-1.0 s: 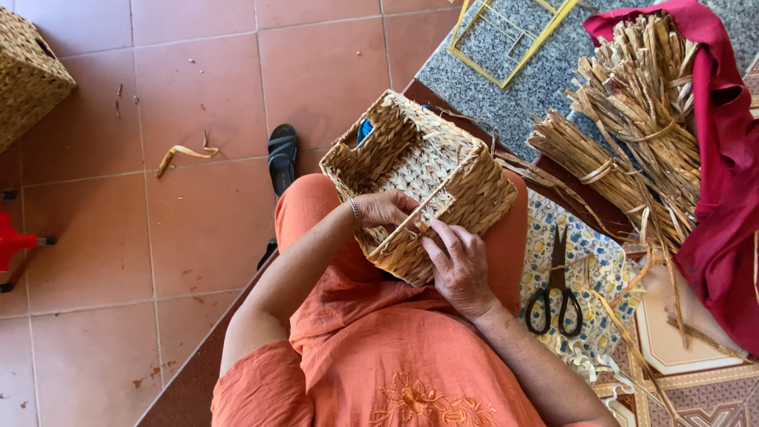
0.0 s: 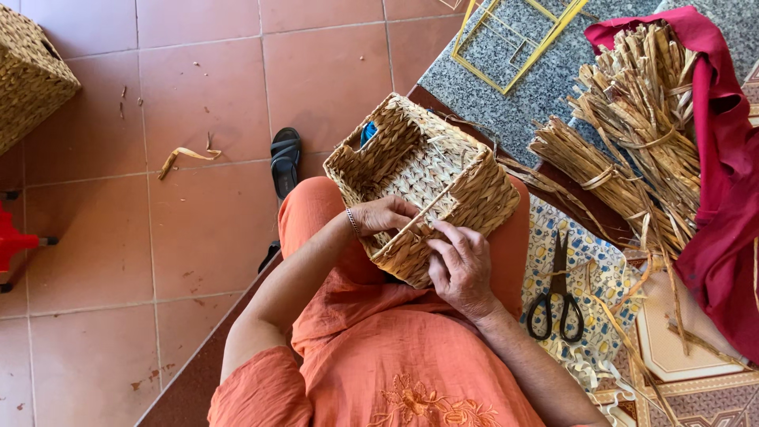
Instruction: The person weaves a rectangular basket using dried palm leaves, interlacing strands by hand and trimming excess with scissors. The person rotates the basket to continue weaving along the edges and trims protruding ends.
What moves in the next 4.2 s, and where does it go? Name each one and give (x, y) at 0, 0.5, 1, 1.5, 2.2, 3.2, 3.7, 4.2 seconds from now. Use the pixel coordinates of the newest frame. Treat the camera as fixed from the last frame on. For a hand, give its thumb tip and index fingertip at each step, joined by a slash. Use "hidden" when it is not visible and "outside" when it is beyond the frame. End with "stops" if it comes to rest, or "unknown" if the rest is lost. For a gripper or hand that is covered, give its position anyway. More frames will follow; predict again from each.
left hand: (416, 228)/(426, 229) (418, 225)/(426, 232) (420, 256)/(428, 239) (413, 249)/(424, 239) (416, 248)/(420, 230) (415, 249)/(424, 232) stops
right hand: (436, 255)/(433, 242) (431, 244)/(433, 241) (431, 243)/(435, 236) (431, 240)/(434, 244) (437, 239)/(443, 237) (439, 255)/(433, 238) (430, 243)/(434, 239) (427, 242)/(431, 242)

